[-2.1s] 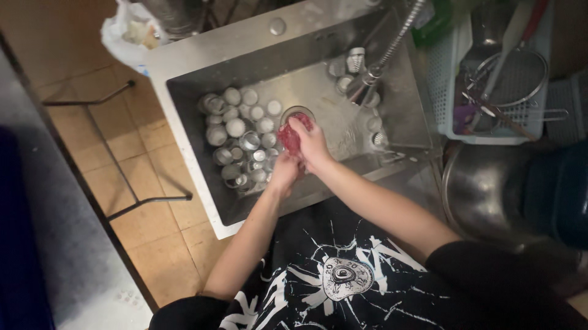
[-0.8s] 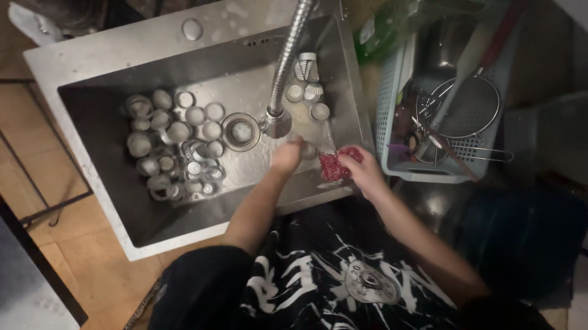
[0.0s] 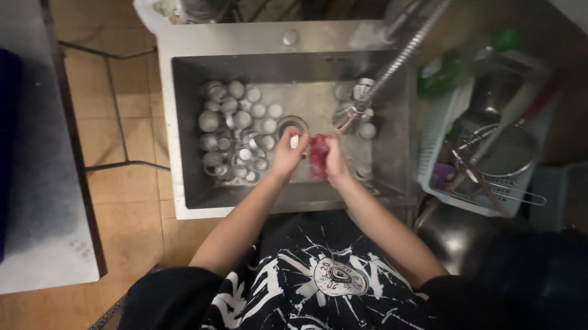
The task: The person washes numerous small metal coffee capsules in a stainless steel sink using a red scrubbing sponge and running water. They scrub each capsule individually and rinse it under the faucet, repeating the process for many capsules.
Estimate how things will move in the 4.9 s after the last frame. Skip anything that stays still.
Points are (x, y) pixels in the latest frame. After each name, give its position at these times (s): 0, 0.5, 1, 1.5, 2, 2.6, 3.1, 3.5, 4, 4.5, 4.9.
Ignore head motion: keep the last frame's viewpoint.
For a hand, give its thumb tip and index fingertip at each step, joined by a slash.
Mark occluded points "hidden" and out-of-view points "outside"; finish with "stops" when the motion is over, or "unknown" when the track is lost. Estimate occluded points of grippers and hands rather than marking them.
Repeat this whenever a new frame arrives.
red mesh scrubber: (319, 156) (301, 149) (282, 141) (276, 140) (384, 156) (368, 153) (323, 139) (303, 146) (298, 149) (318, 163) (365, 171)
small fluted metal cup: (295, 141) (265, 139) (270, 144) (270, 154) hidden hidden hidden hidden hidden hidden hidden
small fluted metal cup: hidden hidden hidden hidden hidden (308, 139) (311, 137) (291, 149) (272, 140) hidden hidden
left hand: (304, 137)/(302, 132) (257, 124)/(270, 125) (263, 127)/(274, 124) (265, 140)/(278, 146) (339, 150)/(339, 149) (309, 141)/(308, 136) (305, 140)/(303, 138) (291, 145)/(291, 144) (266, 145)/(264, 144) (306, 147)/(320, 150) (355, 150)/(356, 152)
right hand: (327, 137)/(317, 139) (265, 143)/(267, 138) (276, 139)/(277, 129) (268, 144)/(270, 146) (382, 153)/(378, 152) (366, 153)/(361, 147) (309, 140)/(308, 138) (296, 133)/(295, 144) (299, 135)/(292, 142) (315, 160)/(315, 146) (371, 155)/(360, 154)

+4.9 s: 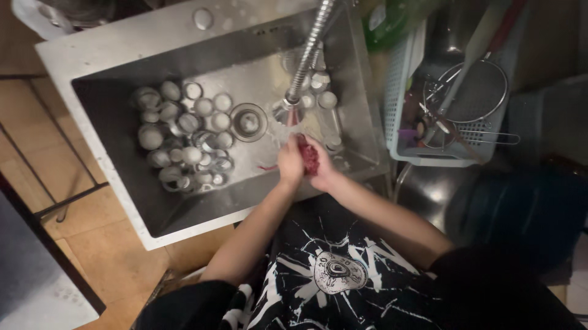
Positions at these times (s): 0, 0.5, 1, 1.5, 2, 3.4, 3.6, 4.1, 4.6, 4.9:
red mesh scrubber: (309, 158) (349, 147) (341, 150) (322, 144) (237, 161) (324, 155) (342, 157) (351, 160) (321, 160) (247, 155)
small fluted metal cup: (308, 101) (312, 103) (293, 139) (274, 125) (231, 151) hidden hidden hidden hidden hidden
small fluted metal cup: hidden hidden hidden hidden hidden hidden hidden (307, 117) (260, 133) (236, 154)
left hand: (294, 137)/(298, 138) (318, 106)/(308, 101) (297, 132)/(298, 128) (290, 124)/(277, 117) (224, 139)/(239, 137) (278, 135)/(277, 130) (313, 124)/(311, 116) (319, 121)/(310, 106) (262, 134)/(263, 121) (225, 144)/(236, 140)
right hand: (310, 139)/(299, 141) (346, 136)/(342, 139) (340, 137)/(334, 137) (319, 134)/(319, 131) (232, 161)/(228, 153) (318, 141)/(315, 139) (336, 145)/(335, 147) (348, 147)/(345, 147) (317, 134)/(312, 148) (251, 148)/(253, 137)

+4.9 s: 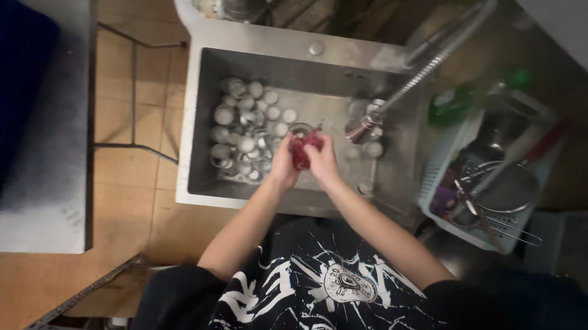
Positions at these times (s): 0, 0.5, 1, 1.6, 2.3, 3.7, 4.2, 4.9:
red mesh scrubber: (304, 150) (289, 148) (276, 128) (330, 171) (424, 189) (322, 150) (342, 173) (396, 196)
small fluted metal cup: (293, 147) (267, 146) (272, 136) hidden hidden hidden hidden hidden
small fluted metal cup: (352, 151) (352, 151) (352, 151) (356, 152) (360, 152) (308, 148) (282, 143) hidden
small fluted metal cup: (373, 148) (373, 148) (373, 148) (373, 148) (373, 148) (373, 148) (373, 148) (361, 160)
left hand: (289, 134)/(299, 135) (252, 129)/(272, 134) (261, 121)/(272, 117) (250, 126)/(266, 129) (358, 156)/(359, 146) (305, 148)/(307, 137) (263, 142)/(279, 137) (368, 160)/(366, 156)
right hand: (311, 145)/(316, 137) (287, 136)/(290, 136) (276, 141)/(276, 137) (329, 158)/(322, 162) (429, 180)/(422, 180) (311, 139)/(312, 143) (341, 167)/(335, 167) (398, 190)/(395, 187)

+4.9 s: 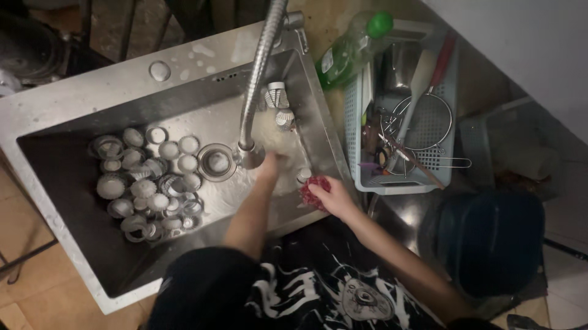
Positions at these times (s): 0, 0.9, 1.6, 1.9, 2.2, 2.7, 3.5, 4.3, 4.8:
red mesh scrubber: (314, 192) (221, 201) (208, 220) (204, 196) (198, 196) (265, 185) (318, 190) (307, 191) (286, 198)
small fluted metal cup: (278, 159) (211, 194) (190, 200) (187, 196) (209, 201) hidden hidden hidden hidden
small fluted metal cup: hidden hidden hidden hidden hidden hidden (289, 163) (262, 168) (252, 176)
left hand: (283, 158)/(281, 154) (191, 187)/(211, 182) (172, 185)/(184, 187) (174, 196)/(183, 186) (209, 194)/(216, 210) (243, 174)/(252, 171) (296, 175)/(292, 163) (274, 178)/(260, 163) (249, 169)/(242, 164)
right hand: (312, 186)/(310, 183) (217, 197)/(217, 189) (193, 205)/(203, 206) (196, 193)/(193, 186) (196, 196)/(196, 195) (265, 173)/(262, 171) (312, 189)/(311, 183) (300, 187)/(300, 180) (287, 172)/(282, 185)

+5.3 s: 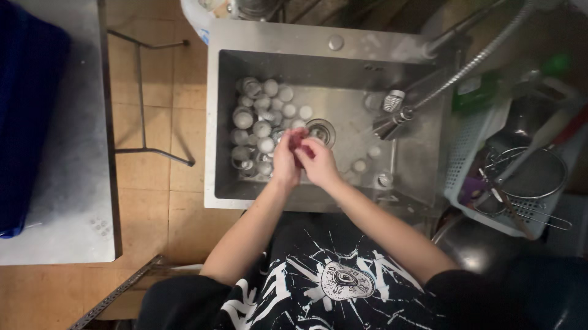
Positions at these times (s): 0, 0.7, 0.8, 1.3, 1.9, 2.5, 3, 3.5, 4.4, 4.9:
red mesh scrubber: (300, 149) (308, 146) (302, 138) (297, 157) (394, 173) (389, 197) (345, 152) (319, 157) (361, 173) (419, 190)
small fluted metal cup: (359, 166) (359, 166) (359, 166) (359, 166) (359, 166) (350, 163) (338, 148) (309, 142) hidden hidden
left hand: (288, 135)/(300, 132) (277, 137)/(287, 138) (284, 135)/(290, 135) (273, 126)/(285, 123) (361, 154)/(357, 148) (355, 154)/(352, 146) (332, 138)/(340, 140) (299, 131)/(309, 129) (296, 137)/(301, 139) (377, 166)/(373, 158)
right hand: (301, 149)/(301, 143) (301, 140)/(304, 132) (299, 138)/(300, 132) (288, 157)/(292, 163) (385, 172)/(392, 178) (392, 201)/(398, 201) (343, 150)/(341, 142) (312, 141)/(311, 137) (354, 169)/(353, 164) (413, 184)/(411, 179)

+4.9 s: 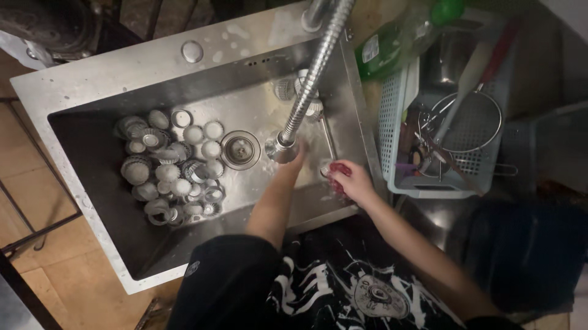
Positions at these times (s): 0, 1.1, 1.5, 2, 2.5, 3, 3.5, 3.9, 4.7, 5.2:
red mesh scrubber: (339, 177) (273, 189) (247, 194) (232, 188) (344, 181) (340, 181) (312, 167) (248, 194) (234, 171) (296, 168)
small fluted metal cup: (298, 148) (215, 189) (225, 174) (170, 174) hidden hidden hidden hidden hidden hidden
small fluted metal cup: hidden hidden hidden hidden hidden (307, 158) (272, 153) (240, 168) (239, 181) hidden
left hand: (303, 157)/(297, 150) (210, 164)/(229, 165) (216, 167)/(223, 157) (164, 182)/(198, 153) (326, 173)/(324, 165) (315, 156)/(310, 152) (270, 160)/(265, 143) (231, 167)/(241, 160) (238, 178)/(241, 190) (244, 165)/(252, 172)
right hand: (331, 174)/(329, 169) (229, 195)/(231, 190) (226, 170)/(228, 173) (221, 188)/(231, 192) (344, 181)/(348, 179) (339, 186)/(343, 181) (307, 163)/(303, 160) (241, 178)/(238, 174) (232, 171)/(229, 167) (292, 177)/(286, 167)

